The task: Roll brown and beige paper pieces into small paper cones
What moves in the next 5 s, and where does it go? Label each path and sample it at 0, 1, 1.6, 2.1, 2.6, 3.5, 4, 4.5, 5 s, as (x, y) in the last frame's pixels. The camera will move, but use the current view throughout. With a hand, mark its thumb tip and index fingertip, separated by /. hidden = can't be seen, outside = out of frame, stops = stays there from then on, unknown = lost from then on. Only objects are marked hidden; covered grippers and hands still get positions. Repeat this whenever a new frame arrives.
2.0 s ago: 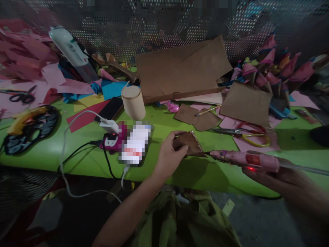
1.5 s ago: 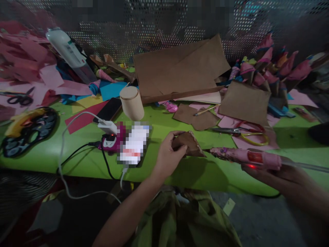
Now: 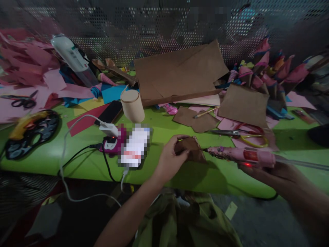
pink hot glue gun: (245, 156) (327, 144) (306, 142) outside stops
small brown paper piece: (191, 149) (187, 142) (188, 144) (196, 156) (210, 178) (212, 186) (212, 189) (211, 190) (209, 190)
left hand: (188, 153)/(189, 139) (189, 145)/(181, 133) (192, 149)/(184, 134) (197, 162)/(187, 145) (207, 177)/(195, 164) (203, 182)/(205, 176) (197, 188)/(213, 185) (196, 187)/(214, 187) (195, 184)/(211, 184)
right hand: (238, 169)/(228, 160) (314, 146)/(317, 156) (303, 143)/(304, 151) (297, 150)/(297, 153) (219, 186)/(218, 179) (224, 187)/(226, 180) (227, 191)/(227, 182) (225, 192)/(224, 185) (227, 193)/(221, 183)

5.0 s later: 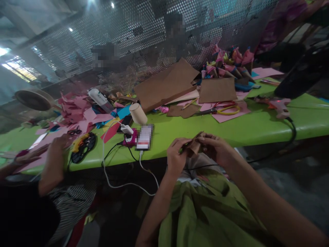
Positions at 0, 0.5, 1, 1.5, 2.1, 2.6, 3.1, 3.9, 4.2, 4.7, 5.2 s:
left hand: (186, 147)/(193, 142) (188, 145)/(193, 141) (190, 145)/(193, 143) (190, 145)/(194, 143) (188, 142)/(191, 137) (186, 143)/(190, 136) (186, 142)/(188, 142) (188, 145)/(192, 141) (189, 145)/(192, 141) (188, 145)/(192, 142) (190, 149)/(197, 148)
right hand: (198, 139)/(199, 140) (196, 139)/(198, 140) (200, 139)/(197, 136) (201, 139)/(200, 136) (198, 145)/(193, 144) (197, 143)/(191, 143) (198, 144)/(189, 142) (198, 145)/(192, 146) (196, 145)/(192, 146) (195, 149)/(192, 146) (195, 134)/(196, 135)

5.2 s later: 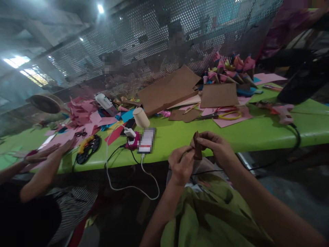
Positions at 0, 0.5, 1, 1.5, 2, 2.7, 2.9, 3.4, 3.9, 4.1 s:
small brown paper piece: (197, 146) (197, 147) (197, 148) (197, 148) (196, 149) (191, 148) (191, 150) (191, 151) (190, 149) (189, 151)
left hand: (191, 153)/(197, 152) (191, 155)/(198, 154) (193, 155)/(197, 155) (191, 155)/(196, 155) (189, 152)/(194, 154) (187, 148)/(189, 143) (196, 149)/(195, 142) (193, 150)/(196, 144) (192, 146)/(193, 142) (193, 147)/(193, 144)
right hand: (195, 139)/(196, 140) (196, 142)/(198, 142) (198, 142)/(200, 142) (200, 140)/(201, 143) (200, 140)/(203, 141) (200, 141)/(204, 141) (199, 142)/(202, 142) (198, 142)/(200, 142) (195, 146)/(196, 146) (195, 146)/(198, 147)

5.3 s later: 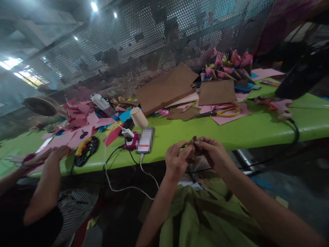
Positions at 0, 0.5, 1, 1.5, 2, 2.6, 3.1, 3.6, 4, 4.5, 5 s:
small brown paper piece: (192, 149) (192, 148) (193, 150) (192, 151) (194, 152) (191, 153) (191, 154) (191, 154) (192, 153) (188, 141) (191, 144)
left hand: (187, 151)/(194, 146) (186, 150)/(194, 147) (185, 158)/(196, 146) (190, 144)/(195, 139) (192, 147)/(196, 142) (195, 141)/(193, 145) (197, 142)/(192, 145) (196, 142)/(191, 146) (198, 146)/(194, 146) (190, 137)/(186, 139) (195, 142)/(189, 143)

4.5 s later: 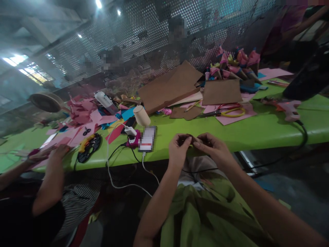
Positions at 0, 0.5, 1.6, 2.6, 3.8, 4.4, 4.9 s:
small brown paper piece: (191, 140) (194, 143) (200, 139) (197, 140) (199, 140) (201, 140) (201, 138)
left hand: (193, 136)/(189, 138) (198, 141)/(192, 142) (194, 141)/(191, 144) (199, 144)/(196, 141) (197, 142)/(195, 143) (195, 140)/(199, 145) (196, 139)/(199, 144)
right hand: (193, 144)/(196, 143) (194, 144)/(196, 144) (198, 140)/(200, 140) (201, 140)/(203, 142) (201, 137)/(203, 139) (197, 141)/(196, 142) (196, 141)/(197, 142)

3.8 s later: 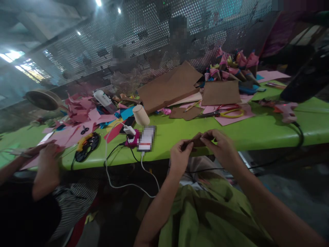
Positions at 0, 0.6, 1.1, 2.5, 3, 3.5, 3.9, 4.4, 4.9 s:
small brown paper piece: (198, 140) (201, 140) (200, 138) (194, 105) (196, 103) stops
left hand: (196, 142)/(194, 143) (194, 140)/(199, 145) (196, 139)/(199, 144) (194, 106)/(195, 107) (193, 103)/(195, 110) (193, 105)/(195, 112) (195, 107)/(196, 113) (196, 107)/(195, 116) (196, 109)/(195, 118)
right hand: (200, 138)/(203, 139) (196, 141)/(195, 142) (195, 141)/(196, 142) (190, 111)/(191, 112) (193, 105)/(194, 110) stops

